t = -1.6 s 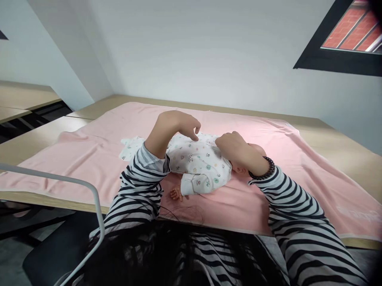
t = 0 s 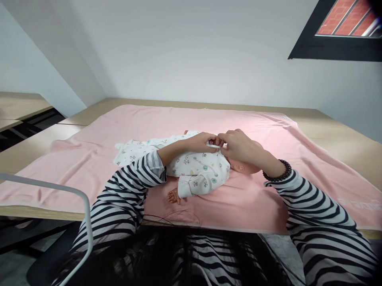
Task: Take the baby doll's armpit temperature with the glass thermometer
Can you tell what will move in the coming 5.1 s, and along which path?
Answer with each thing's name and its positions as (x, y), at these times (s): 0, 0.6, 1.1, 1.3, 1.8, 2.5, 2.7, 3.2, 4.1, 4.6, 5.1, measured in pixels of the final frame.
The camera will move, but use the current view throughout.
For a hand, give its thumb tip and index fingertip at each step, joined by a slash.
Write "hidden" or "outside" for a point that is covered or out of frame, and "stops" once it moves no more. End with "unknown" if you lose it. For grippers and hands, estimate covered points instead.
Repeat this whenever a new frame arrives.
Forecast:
left hand: (218, 151)/(217, 149) (216, 153)/(215, 151) (216, 153)/(214, 150) (214, 153)/(214, 150) (214, 152)/(214, 150) (215, 151)/(213, 149) (215, 151)/(217, 150) (212, 147)/(209, 149) (200, 147)/(199, 148) (200, 147)/(198, 148) (199, 149)/(201, 149)
right hand: (225, 145)/(221, 147) (227, 148)/(224, 154) (226, 147)/(221, 151) (226, 146)/(221, 149) (226, 146)/(220, 147) (226, 145)/(221, 149) (225, 145)/(222, 148) (223, 146)/(220, 148) (211, 145)/(210, 150) stops

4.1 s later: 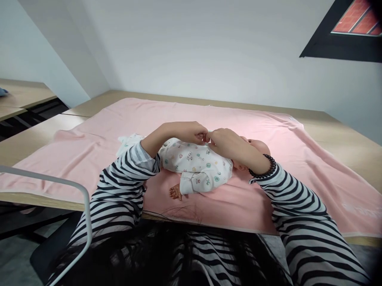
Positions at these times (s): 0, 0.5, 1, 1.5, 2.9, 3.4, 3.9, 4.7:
left hand: (204, 144)/(203, 145) (204, 144)/(202, 145) (203, 146)/(205, 146) (203, 147)/(200, 145) (202, 145)/(205, 145) (190, 144)/(188, 142) (191, 146)/(187, 142) (188, 145)/(189, 146)
right hand: (215, 143)/(214, 147) (217, 143)/(217, 150) (216, 143)/(216, 150) (215, 144)/(215, 150) (213, 137)/(208, 134) (201, 142)/(194, 141) (203, 144)/(196, 146) (202, 144)/(192, 149)

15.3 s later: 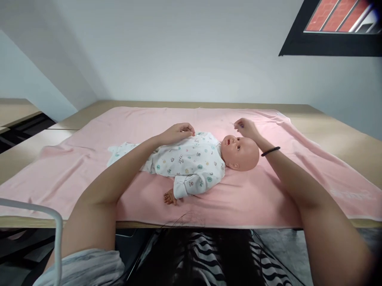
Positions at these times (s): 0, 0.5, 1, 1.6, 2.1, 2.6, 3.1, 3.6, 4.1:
glass thermometer: hidden (218, 32) (202, 57) (224, 41) (224, 40) (219, 38) (216, 36) (218, 40) (220, 49)
blue thermometer cap: hidden (298, 16) (255, 49) (300, 25) (295, 35) (293, 35) (291, 34) (288, 38) (291, 45)
left hand: (194, 133)/(194, 134) (193, 63)/(198, 8) (180, 60)/(176, 47) (192, 57)/(201, 41) (176, 44)/(161, 4) (167, 50)/(169, 9) unknown
right hand: (232, 125)/(238, 126) (256, 25)/(267, 1) (228, 54)/(222, 35) (305, 30)/(309, 10) (298, 46)/(312, 13) (297, 47)/(311, 19) (292, 47)/(303, 20) (297, 42)/(302, 28) (305, 44)/(307, 36)

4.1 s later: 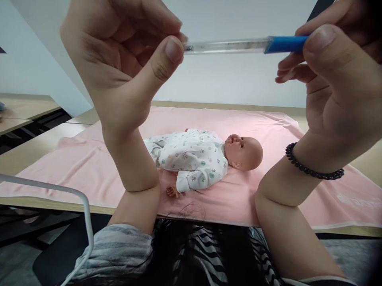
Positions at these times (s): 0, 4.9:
blue thermometer cap: (291, 45) (284, 55)
left hand: (180, 83)/(172, 31) outside/(120, 37)
right hand: (303, 43)/(306, 37) (285, 64)/(318, 70)

